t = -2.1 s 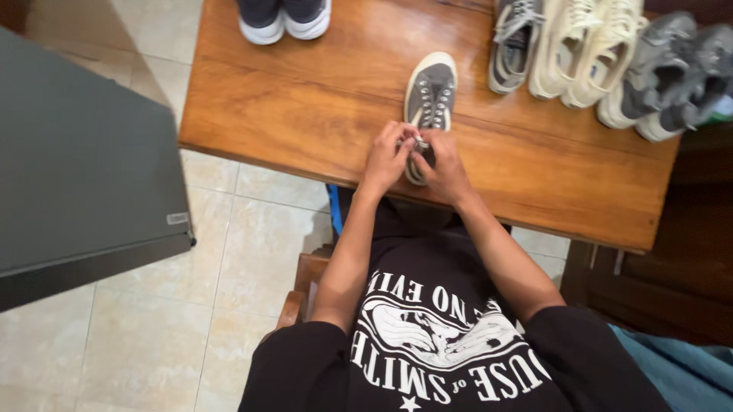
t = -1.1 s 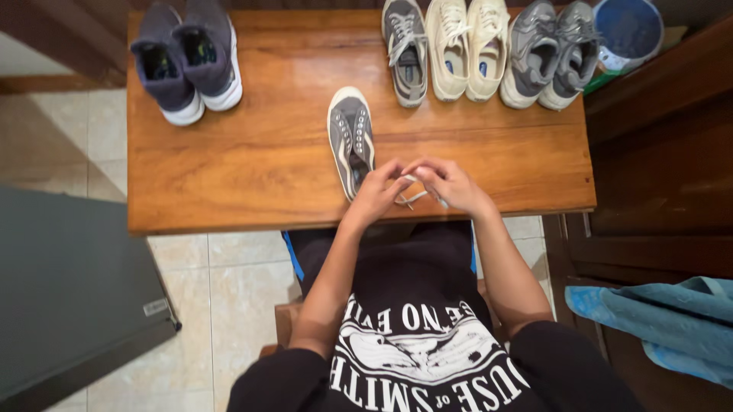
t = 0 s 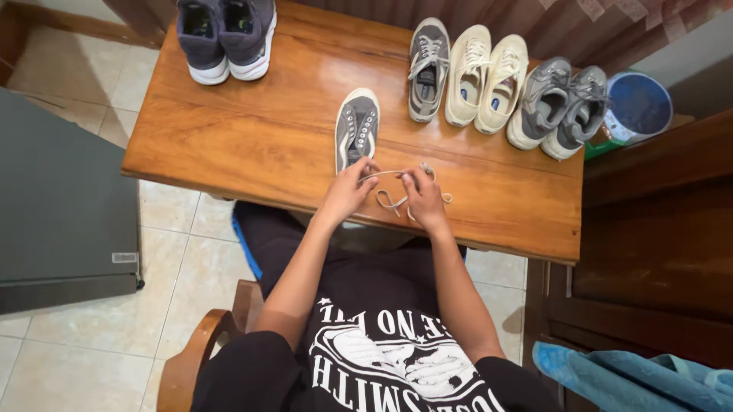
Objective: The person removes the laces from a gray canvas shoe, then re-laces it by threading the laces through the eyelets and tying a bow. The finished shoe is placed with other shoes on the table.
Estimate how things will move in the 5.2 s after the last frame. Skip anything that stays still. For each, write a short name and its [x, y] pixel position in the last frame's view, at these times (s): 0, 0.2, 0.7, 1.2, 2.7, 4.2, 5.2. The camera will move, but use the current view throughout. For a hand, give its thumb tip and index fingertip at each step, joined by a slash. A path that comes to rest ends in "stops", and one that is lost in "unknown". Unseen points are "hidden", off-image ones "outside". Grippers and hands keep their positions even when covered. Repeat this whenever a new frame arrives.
gray canvas shoe: [356, 140] [356, 140] [356, 140] [356, 140] [338, 162] [339, 192] [338, 206]
white shoelace: [399, 189] [396, 185] [406, 151] [395, 146] [395, 177] [398, 177] [396, 183]
left hand: [378, 179]/[376, 169] [378, 166]/[379, 163] [372, 137]/[370, 133] [359, 137]/[360, 132] [351, 176]/[342, 146] [351, 182]/[347, 167] [345, 179]/[345, 178]
right hand: [405, 176]/[400, 174] [403, 172]/[400, 171] [378, 156]/[381, 153] [370, 158]/[372, 158] [376, 175]/[372, 178] [359, 173]/[362, 174] [355, 186]/[362, 180]

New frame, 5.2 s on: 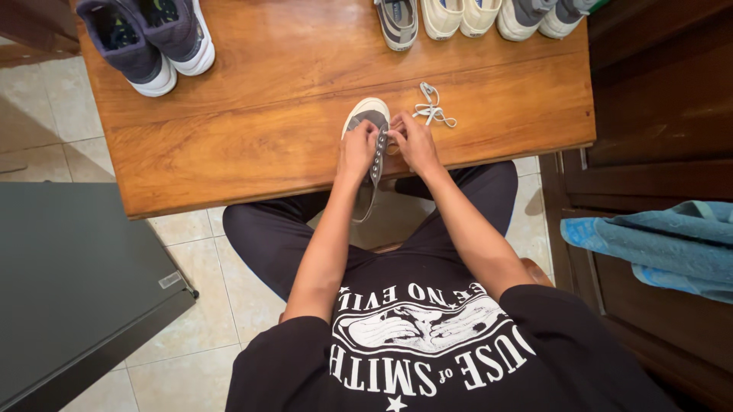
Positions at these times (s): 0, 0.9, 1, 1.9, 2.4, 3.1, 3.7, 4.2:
white shoelace: [429, 112] [432, 115] [418, 126] [422, 111] [426, 115] [416, 106] [357, 127] [374, 125]
left hand: [375, 129]/[374, 128] [360, 143]/[347, 130] [356, 141]/[343, 130] [349, 135]/[346, 132] [342, 129]/[340, 129] [341, 129]/[342, 131] [296, 121]/[256, 116] [359, 134]/[347, 120]
right hand: [388, 132]/[393, 123] [369, 93]/[365, 96] [376, 84]/[372, 84] [356, 132]/[362, 129] [360, 131]/[359, 121] [379, 127]/[393, 106] [392, 123]/[399, 105] [389, 129]/[397, 126]

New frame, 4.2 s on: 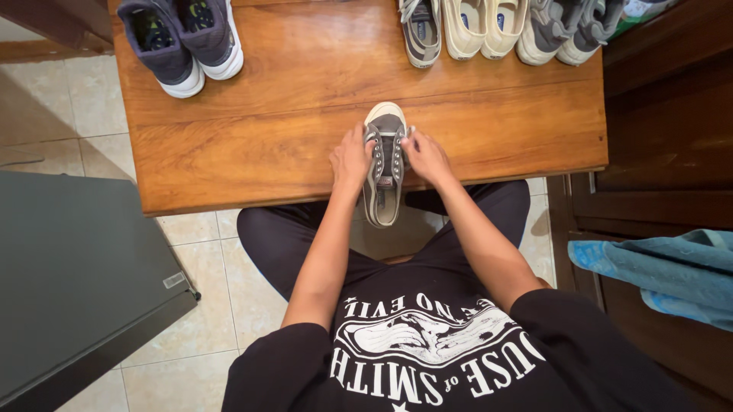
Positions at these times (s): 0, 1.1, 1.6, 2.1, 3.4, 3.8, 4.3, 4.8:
gray canvas shoe: [385, 164] [379, 119] stops
white shoelace: [387, 135] [361, 93] [370, 79] [423, 142] [456, 278] [435, 246] [391, 183] [386, 166]
left hand: [373, 143]/[362, 128] [329, 119]/[332, 126] [319, 133]/[321, 134] [427, 232]/[422, 226] [485, 376]/[487, 385] [477, 355]/[477, 371] [368, 175]/[359, 159] [366, 105]/[355, 105]
right hand: [401, 141]/[410, 138] [409, 112]/[414, 102] [423, 105]/[420, 109] [477, 202]/[471, 202] [489, 372]/[501, 369] [468, 347]/[480, 349] [428, 165]/[433, 164] [381, 114]/[394, 118]

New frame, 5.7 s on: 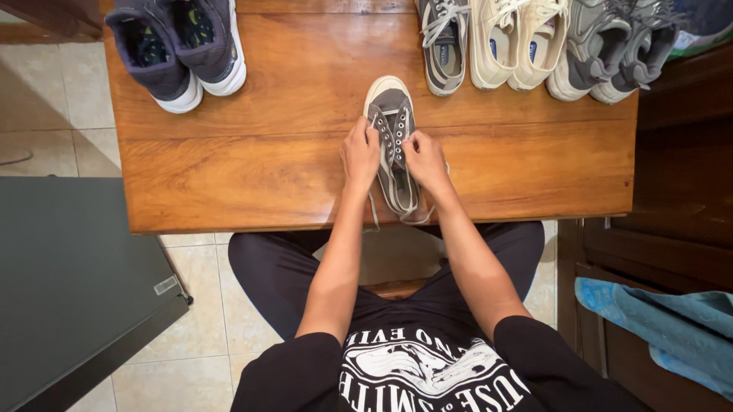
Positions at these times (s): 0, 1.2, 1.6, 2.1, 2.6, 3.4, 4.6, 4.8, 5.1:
gray canvas shoe: [392, 145] [392, 152] [392, 152] [392, 154] [398, 181] [402, 190] [395, 196] stops
white shoelace: [391, 114] [398, 163] [409, 180] [432, 134] [447, 144] [447, 146] [359, 178] stops
left hand: [369, 127]/[369, 127] [335, 144]/[346, 139] [383, 148]/[395, 138] [398, 156]/[375, 135] [378, 170]/[384, 154] [386, 162]/[388, 157] [316, 153]/[308, 159] [341, 197]/[340, 196] [331, 186]/[317, 165]
right hand: [406, 138]/[410, 143] [562, 205]/[539, 214] [479, 168]/[479, 148] [487, 133]/[484, 121] [402, 164]/[407, 161] [398, 162]/[405, 155] [413, 178]/[429, 148] [416, 176]/[434, 147] [412, 177]/[413, 159]

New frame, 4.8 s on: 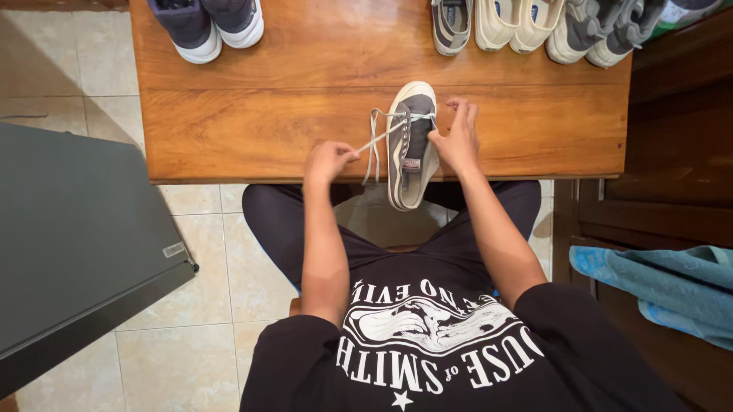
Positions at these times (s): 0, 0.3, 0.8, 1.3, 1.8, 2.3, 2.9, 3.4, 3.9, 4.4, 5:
white shoelace: [376, 137] [376, 133] [365, 123] [378, 114] [398, 83] [375, 118] [367, 127] [357, 127] [363, 128] stops
left hand: [356, 155]/[354, 155] [347, 141]/[335, 120] [402, 139]/[397, 134] [388, 120]/[385, 117] [401, 88]/[406, 98] [324, 117]/[326, 125] [427, 97]/[438, 109] [409, 116]/[403, 120] [417, 129]/[411, 128] [413, 122]/[411, 124] [411, 120]/[409, 124]
right hand: [432, 133]/[450, 103] [428, 132]/[430, 113] [415, 118]/[418, 111] [388, 111]/[389, 110] [430, 83]/[421, 95] [469, 76]/[459, 86] [442, 107]/[432, 109] [418, 141]/[430, 122] [431, 128]/[433, 123] stops

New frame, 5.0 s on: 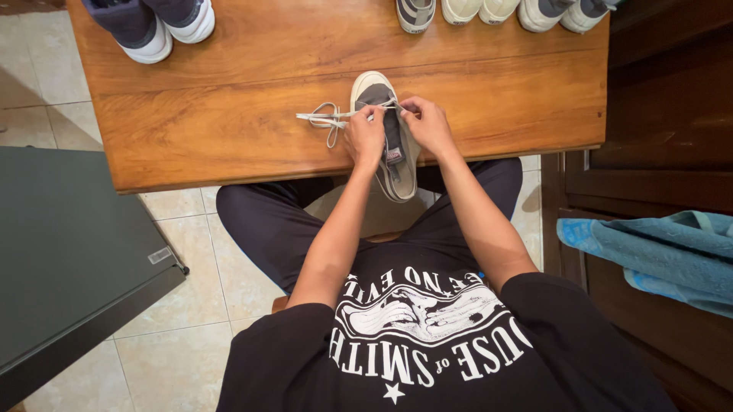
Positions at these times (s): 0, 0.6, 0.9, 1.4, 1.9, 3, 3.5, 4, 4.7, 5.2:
white shoelace: [332, 118] [332, 121] [330, 120] [403, 115] [425, 93] [397, 97] [382, 108] [359, 109] [333, 118] [379, 100]
left hand: [379, 105]/[379, 109] [387, 111]/[385, 112] [386, 110]/[385, 109] [377, 108]/[375, 103] [366, 114]/[366, 98] [386, 101]/[395, 82] [366, 128]/[358, 125] [301, 105]/[302, 109] [423, 119]/[422, 84] [336, 74]/[339, 76]
right hand: [403, 111]/[402, 104] [412, 92]/[412, 94] [395, 107]/[401, 105] [431, 89]/[436, 88] [496, 54]/[490, 64] [396, 104]/[392, 97] [410, 85]/[405, 96] [446, 73]/[438, 89] [417, 115]/[415, 107] [467, 125]/[473, 122]

